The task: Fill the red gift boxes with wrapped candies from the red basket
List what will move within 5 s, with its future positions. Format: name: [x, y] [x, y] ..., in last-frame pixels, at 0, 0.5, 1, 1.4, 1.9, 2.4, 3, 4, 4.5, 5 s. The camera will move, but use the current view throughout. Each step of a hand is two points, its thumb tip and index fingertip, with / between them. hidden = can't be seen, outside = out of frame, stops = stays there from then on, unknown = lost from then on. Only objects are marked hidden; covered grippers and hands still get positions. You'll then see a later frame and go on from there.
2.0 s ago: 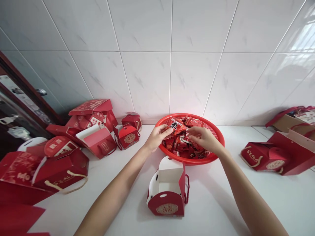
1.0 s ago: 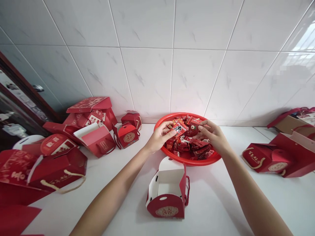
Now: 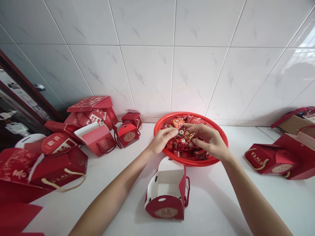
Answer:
left hand: [180, 131]/[182, 134] [184, 139]/[186, 139] [183, 135]/[182, 141] [182, 134]/[177, 143] [183, 135]/[182, 140] [182, 135]/[178, 142] [182, 134]/[173, 143] [183, 133]/[180, 139] [183, 136]/[181, 140] [183, 138]/[179, 139]
right hand: [192, 139]/[188, 132] [190, 134]/[188, 127] [189, 133]/[188, 128] [208, 147]/[203, 149] [209, 153]/[202, 148] [203, 143]/[203, 141] [205, 139]/[207, 141] [202, 130]/[206, 134] [203, 129]/[205, 131] [202, 131]/[202, 130]

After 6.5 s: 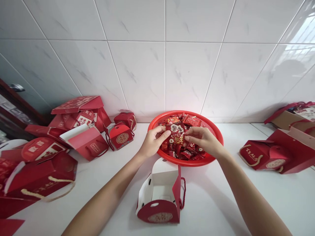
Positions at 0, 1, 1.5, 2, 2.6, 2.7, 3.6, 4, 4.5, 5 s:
dark red candy packet with gold lettering: [178, 140] [179, 140] [178, 139] [179, 149] [175, 140] [175, 140] [175, 140] [175, 139] [177, 147] [179, 151]
dark red candy packet with cream label: [176, 129] [177, 132] [177, 130] [180, 138] [173, 128] [173, 127] [174, 128] [174, 127] [179, 136] [182, 142]
left hand: [173, 131]/[171, 135] [174, 132]/[171, 136] [174, 132]/[170, 137] [176, 138]/[168, 144] [170, 130]/[166, 135] [170, 130]/[167, 134] [170, 130]/[166, 136] [171, 130]/[166, 135] [174, 136]/[169, 141] [176, 141]/[172, 147]
right hand: [183, 138]/[186, 140] [203, 150]/[199, 147] [195, 125]/[199, 133] [185, 130]/[186, 132] [196, 123]/[195, 125] [202, 125]/[201, 125] [205, 149]/[200, 148] [203, 136]/[196, 139] [188, 130]/[185, 133] [184, 134]/[183, 131]

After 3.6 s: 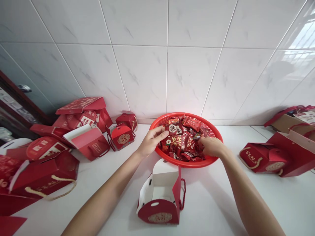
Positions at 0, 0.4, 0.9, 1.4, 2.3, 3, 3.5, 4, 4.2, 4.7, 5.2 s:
dark red candy packet with gold lettering: [176, 141] [176, 141] [178, 148] [179, 152] [173, 138] [170, 135] stops
dark red candy packet with cream label: [175, 129] [175, 129] [179, 137] [182, 143] [172, 125] [168, 122] stops
shiny red candy packet with gold figure: hidden hidden hidden hidden hidden hidden hidden [186, 149] [187, 148] [187, 136] [191, 130]
left hand: [172, 131]/[167, 137] [172, 131]/[167, 136] [175, 137]/[170, 142] [177, 142]/[173, 148] [169, 129]/[166, 133] [165, 126]/[165, 128] stops
right hand: [206, 151]/[200, 150] [203, 138]/[196, 141] [188, 131]/[186, 134] [185, 135]/[184, 132] [201, 140]/[193, 144] [193, 145]/[192, 152] [194, 152]/[178, 147] [188, 148]/[183, 151] [185, 149]/[180, 147] [187, 139]/[188, 136] [190, 131]/[191, 131]

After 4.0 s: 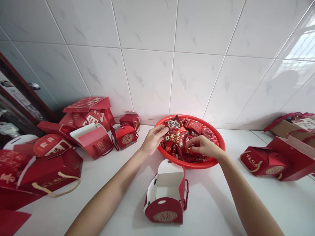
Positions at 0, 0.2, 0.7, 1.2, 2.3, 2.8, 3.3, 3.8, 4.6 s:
open red gift box with white lining: [166, 194] [166, 194] [166, 194] [166, 194] [166, 194] [166, 194] [166, 194] [171, 202] [173, 221]
dark red candy packet with gold lettering: [175, 137] [176, 137] [176, 136] [175, 137] [176, 141] [178, 145] [168, 151] [174, 194] [166, 224]
dark red candy packet with cream label: [173, 123] [174, 124] [174, 123] [174, 124] [180, 130] [180, 129] [175, 132] [192, 176] [185, 213]
shiny red candy packet with gold figure: [190, 150] [191, 150] [191, 138] [195, 132] [196, 129] [192, 131] [195, 163] [208, 212] [210, 216]
left hand: [171, 128]/[169, 131] [171, 128]/[170, 131] [172, 128]/[171, 130] [172, 128]/[170, 130] [177, 132]/[174, 136] [178, 132]/[173, 138] [166, 132]/[158, 140] [183, 172]/[171, 179] [173, 200]/[169, 204]
right hand: [192, 150]/[186, 152] [189, 150]/[184, 148] [191, 140]/[191, 137] [194, 133]/[195, 133] [197, 133]/[198, 131] [190, 137]/[193, 133] [193, 174]/[195, 163] [214, 212]/[207, 223] [218, 218]/[205, 226]

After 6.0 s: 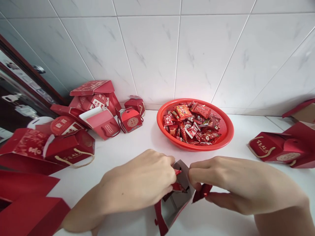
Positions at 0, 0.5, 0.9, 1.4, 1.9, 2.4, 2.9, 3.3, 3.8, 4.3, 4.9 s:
open red gift box with white lining: [173, 198] [174, 193] [176, 177] [174, 179] [176, 176] [173, 181] stops
red candy packet with black and white logo: hidden [172, 163] [169, 152] [168, 151] [170, 150] [169, 147] [168, 145] [165, 138] [162, 134] [165, 137] [169, 146]
dark red candy packet with gold lettering: [169, 188] [169, 186] [170, 172] [170, 172] [168, 177] [165, 178] stops
dark red candy packet with cream label: [178, 187] [183, 182] [184, 174] [185, 177] [183, 172] [177, 177] stops
shiny red candy packet with gold figure: [202, 192] [202, 184] [201, 181] [207, 200] [206, 202] [202, 178] [194, 150] [189, 138] [187, 129] stops
left hand: [168, 181]/[160, 191] [162, 178]/[156, 184] [162, 163]/[159, 165] [155, 160]/[157, 165] [153, 156]/[157, 165] unknown
right hand: [212, 196]/[197, 200] [207, 187]/[202, 195] [205, 182]/[194, 191] [215, 187]/[205, 205] [223, 192]/[209, 210] [207, 185]/[198, 185] [192, 155]/[190, 146] [188, 150]/[184, 127] [188, 137]/[188, 124] [188, 138]/[188, 124] [187, 139]/[187, 125]

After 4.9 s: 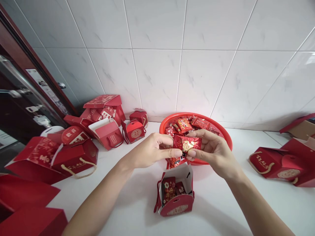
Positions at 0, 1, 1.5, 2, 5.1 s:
red candy packet with black and white logo: [172, 158] [169, 147] [181, 157] [188, 147] hidden
shiny red candy packet with gold figure: [187, 144] [182, 188] [182, 187] [182, 187] hidden
left hand: [186, 152]/[174, 159] [168, 155]/[174, 153] [179, 165]/[185, 143] [186, 160]/[187, 139] [168, 179]/[173, 183]
right hand: [188, 152]/[188, 139] [187, 173]/[186, 186] [182, 155]/[186, 158] [189, 142]/[193, 149] [187, 197]/[179, 197]

